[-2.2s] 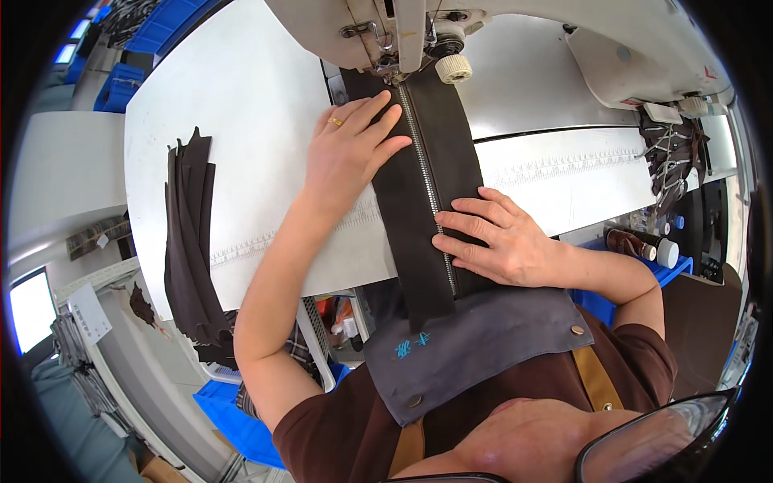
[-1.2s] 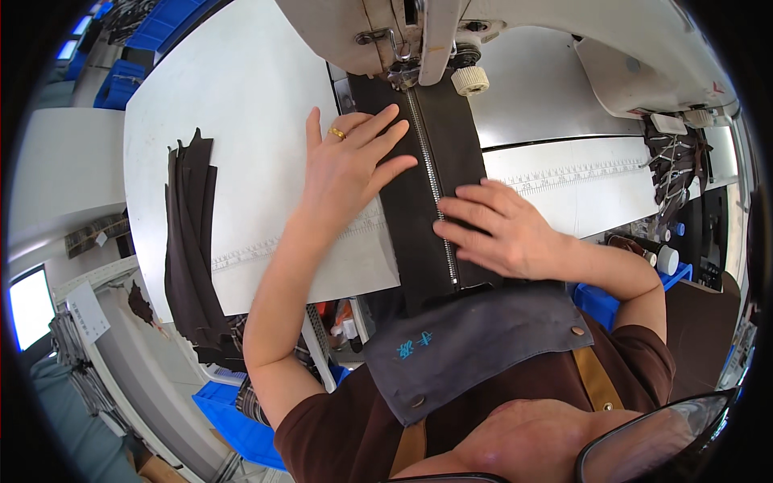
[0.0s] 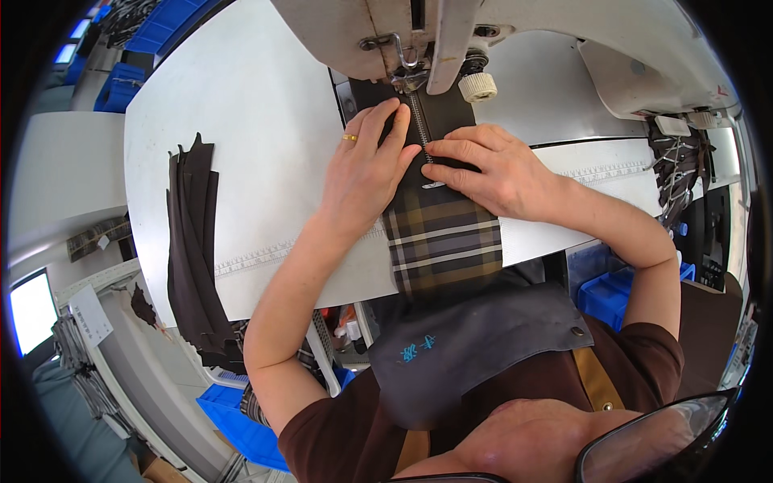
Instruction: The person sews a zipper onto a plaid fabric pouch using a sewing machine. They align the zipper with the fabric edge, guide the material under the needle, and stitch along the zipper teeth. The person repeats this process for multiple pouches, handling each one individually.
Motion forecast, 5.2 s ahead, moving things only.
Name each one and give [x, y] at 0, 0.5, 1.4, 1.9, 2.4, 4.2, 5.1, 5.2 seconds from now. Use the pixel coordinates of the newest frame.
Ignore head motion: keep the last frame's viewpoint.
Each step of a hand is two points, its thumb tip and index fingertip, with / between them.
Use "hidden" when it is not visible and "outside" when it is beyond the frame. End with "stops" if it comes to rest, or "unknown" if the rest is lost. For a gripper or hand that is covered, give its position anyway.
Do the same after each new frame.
plaid fabric panel with zipper and dark lining: [425, 145] [425, 157] [421, 146] [410, 147] [415, 151] [372, 140] [410, 171] [408, 170]
left hand: [411, 149]/[406, 112] [397, 139]/[405, 115] [380, 115]/[395, 98] [388, 130]/[381, 127] [390, 105]/[388, 93] [379, 92]/[379, 89] [387, 99]/[388, 91] [389, 105]/[391, 95]
right hand: [460, 182]/[430, 168] [445, 139]/[421, 125] [450, 74]/[438, 88] [486, 211]/[493, 205] [406, 103]/[413, 96] [393, 152]/[392, 137] [416, 197]/[392, 140] [420, 190]/[396, 148]

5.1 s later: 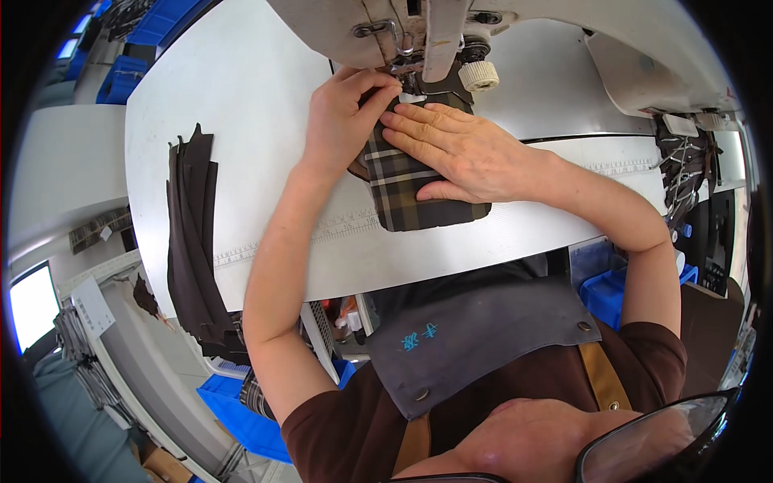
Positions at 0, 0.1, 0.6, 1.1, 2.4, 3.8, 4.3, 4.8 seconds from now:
plaid fabric panel with zipper and dark lining: [411, 163] [409, 161] [426, 144] [424, 144] [423, 132] [351, 206] [332, 205] [327, 194]
metal thread snips: hidden hidden hidden hidden hidden hidden [628, 307] [557, 139]
left hand: [389, 90]/[389, 82] [390, 96]/[392, 85] [381, 108]/[402, 92] [380, 103]/[398, 93] [377, 91]/[397, 82] [355, 264]/[354, 261] [368, 264]/[370, 260] [384, 264]/[383, 253]
right hand: [417, 190]/[393, 131] [421, 182]/[397, 139] [454, 106]/[423, 91] [450, 108]/[417, 92] [443, 102]/[416, 84] [565, 174]/[567, 169] [663, 247]/[644, 263] [599, 119]/[592, 92]

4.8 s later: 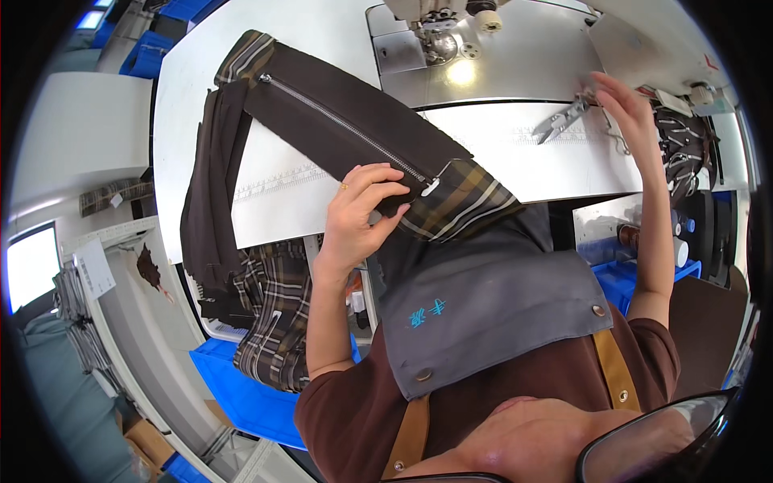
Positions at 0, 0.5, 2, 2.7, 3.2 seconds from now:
plaid fabric panel with zipper and dark lining: [356, 133] [353, 122] [394, 117] [367, 139] [255, 254]
metal thread snips: [564, 117] [569, 111] [582, 74] [566, 70] [568, 62]
left hand: [401, 206]/[402, 190] [410, 180]/[412, 167] [320, 105]/[359, 79] [297, 117]/[303, 100] [184, 272]/[170, 258]
right hand: [600, 96]/[594, 74] [553, 107]/[549, 92] [504, 205]/[492, 194] [575, 71]/[563, 54] [581, 61]/[567, 45]

